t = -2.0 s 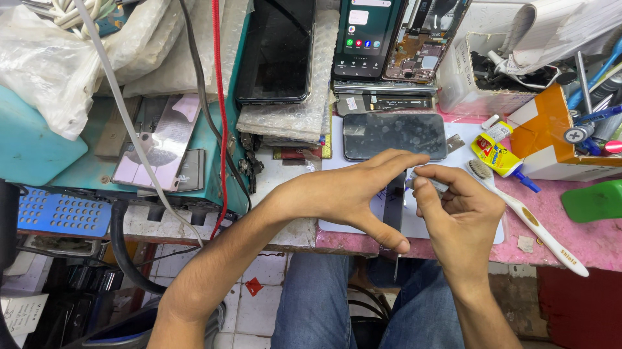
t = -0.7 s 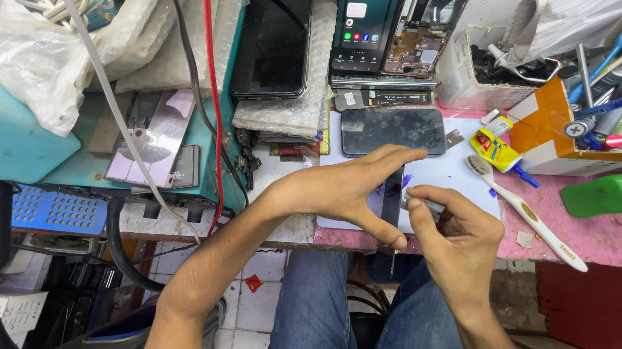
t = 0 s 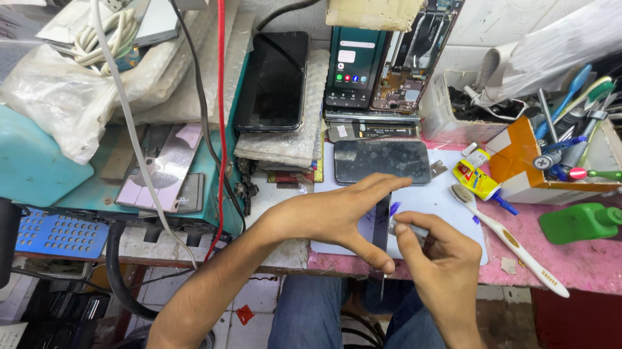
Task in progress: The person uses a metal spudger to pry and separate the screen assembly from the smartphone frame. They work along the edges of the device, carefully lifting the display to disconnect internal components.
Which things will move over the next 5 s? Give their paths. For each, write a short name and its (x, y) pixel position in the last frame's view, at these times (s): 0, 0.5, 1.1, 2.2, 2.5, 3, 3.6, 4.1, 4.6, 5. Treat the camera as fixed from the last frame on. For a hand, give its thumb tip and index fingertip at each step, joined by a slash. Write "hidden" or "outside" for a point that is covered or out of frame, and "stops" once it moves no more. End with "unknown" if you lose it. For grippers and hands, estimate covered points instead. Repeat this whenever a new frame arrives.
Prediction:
thin black phone screen panel: (381, 241) (383, 240) (384, 243) (384, 241) (385, 241) (382, 240) (381, 246) (381, 226) (388, 232) (385, 239)
small flat metal spudger blade: (409, 228) (414, 243) (412, 243) (410, 252) (411, 250) (410, 257) (409, 244) (418, 245) (419, 248) (418, 239)
left hand: (384, 276)/(407, 181) (375, 290)/(406, 173) (376, 291)/(404, 176) (381, 296)/(405, 177) (381, 294)/(408, 177) (377, 290)/(404, 179) (381, 298)/(410, 224) (386, 274)/(399, 207) (393, 276)/(419, 216) (382, 294)/(420, 213)
right hand: (401, 229)/(398, 216) (401, 239)/(399, 226) (402, 243)/(400, 228) (399, 247)/(396, 232) (399, 250)/(395, 237) (397, 253)/(394, 239) (402, 246)/(399, 230) (417, 247)/(423, 232) (413, 249)/(419, 235) (411, 243)/(412, 227)

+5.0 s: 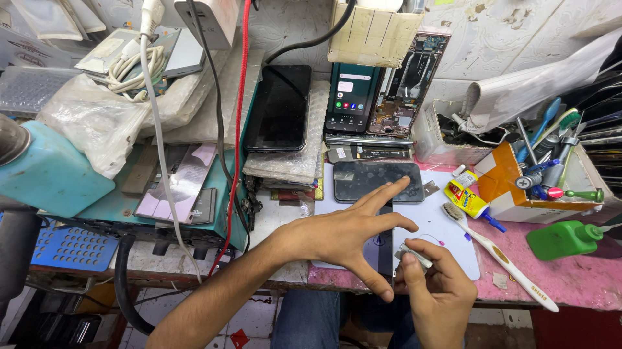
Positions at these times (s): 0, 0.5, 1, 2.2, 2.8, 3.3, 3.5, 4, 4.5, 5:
small flat metal spudger blade: (413, 255) (414, 251) (413, 252) (413, 255) (413, 257) (413, 258) (414, 268) stops
right hand: (407, 259)/(408, 243) (405, 253)/(405, 238) (403, 252)/(404, 237) (402, 252)/(402, 239) (401, 257)/(401, 244) (401, 257)/(400, 245) (402, 265)/(401, 253) stops

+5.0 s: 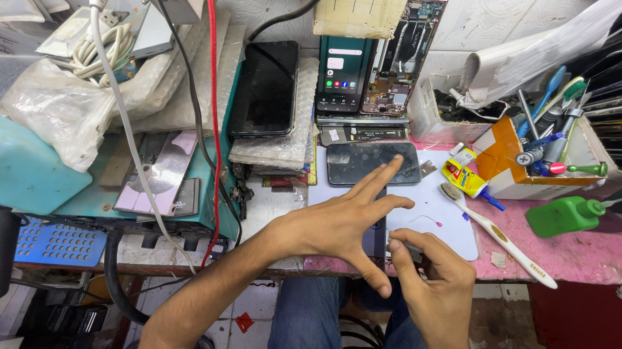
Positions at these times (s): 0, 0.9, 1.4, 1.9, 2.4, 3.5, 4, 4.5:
small flat metal spudger blade: (405, 246) (401, 269) (405, 255) (402, 273) (444, 284) (419, 262) (401, 241) (401, 239)
left hand: (379, 298)/(411, 205) (377, 302)/(411, 199) (374, 311)/(418, 225) (377, 308)/(416, 217) stops
right hand: (394, 246)/(394, 235) (393, 268)/(393, 256) (396, 255)/(396, 241) (392, 273)/(392, 259) (442, 280)/(446, 274) (411, 267)/(432, 247) (401, 245)/(402, 229) (402, 241)/(402, 227)

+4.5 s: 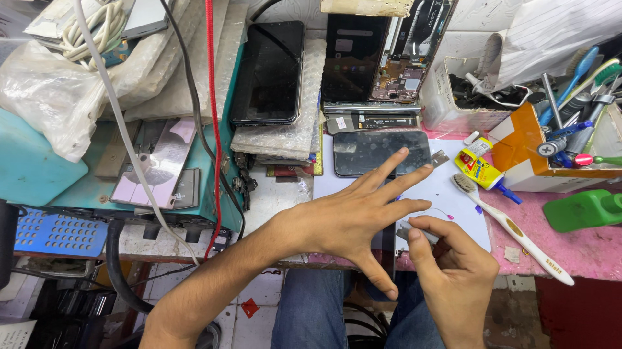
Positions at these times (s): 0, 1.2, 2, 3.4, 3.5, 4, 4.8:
small flat metal spudger blade: (412, 233) (413, 261) (419, 275) (412, 274) (413, 272) (409, 275) (404, 277)
right hand: (413, 235)/(414, 220) (408, 261)/(410, 249) (410, 277)/(415, 263) (410, 270)/(414, 262) (409, 271)/(413, 263) (407, 273)/(411, 267) (407, 277)/(413, 271)

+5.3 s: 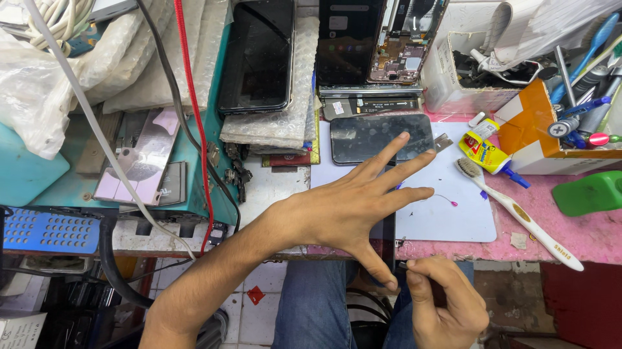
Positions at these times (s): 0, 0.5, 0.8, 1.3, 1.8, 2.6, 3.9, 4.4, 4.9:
thin black phone screen panel: (386, 231) (385, 229) (385, 229) (385, 229) (386, 229) (386, 229) (386, 229) (390, 230) (403, 239)
small flat metal spudger blade: (404, 266) (403, 267) (402, 268) (401, 267) (402, 259) (404, 247) hidden hidden (424, 263)
left hand: (384, 293)/(431, 193) (379, 290)/(432, 188) (379, 291)/(433, 189) (379, 291)/(432, 189) (380, 290)/(432, 190) (379, 290)/(432, 190) (379, 286)/(432, 188) (391, 286)/(435, 201) (376, 311)/(449, 198)
right hand: (411, 266)/(418, 262) (412, 269)/(412, 258) (406, 272)/(409, 261) (405, 269)/(408, 262) (402, 272)/(407, 264) (408, 251)/(409, 238) (400, 265)/(403, 257) (405, 276)/(410, 259) (395, 276)/(418, 270)

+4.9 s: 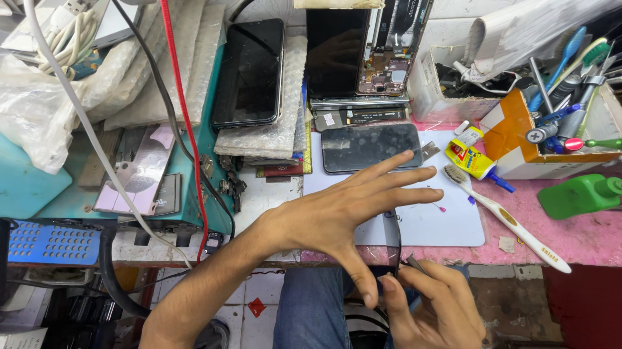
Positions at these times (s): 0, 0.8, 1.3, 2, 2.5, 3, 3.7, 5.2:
thin black phone screen panel: (389, 238) (399, 248) (401, 264) (403, 266) (404, 261) (403, 247) stops
small flat metal spudger blade: (413, 263) (442, 245) (451, 257) (437, 266) (432, 266) (427, 257) (436, 243) (425, 254)
left hand: (366, 310)/(430, 199) (403, 306)/(438, 233) (405, 310)/(433, 244) (398, 307)/(439, 246) (410, 311)/(444, 241) (416, 294)/(441, 219) (415, 289)/(441, 217) (414, 289)/(440, 216)
right hand: (385, 276)/(407, 271) (450, 257)/(450, 244) (446, 260)/(456, 241) (444, 266)/(453, 254) (441, 270)/(453, 260) (433, 259)/(443, 248) (442, 246)/(460, 238) (432, 252)/(443, 248)

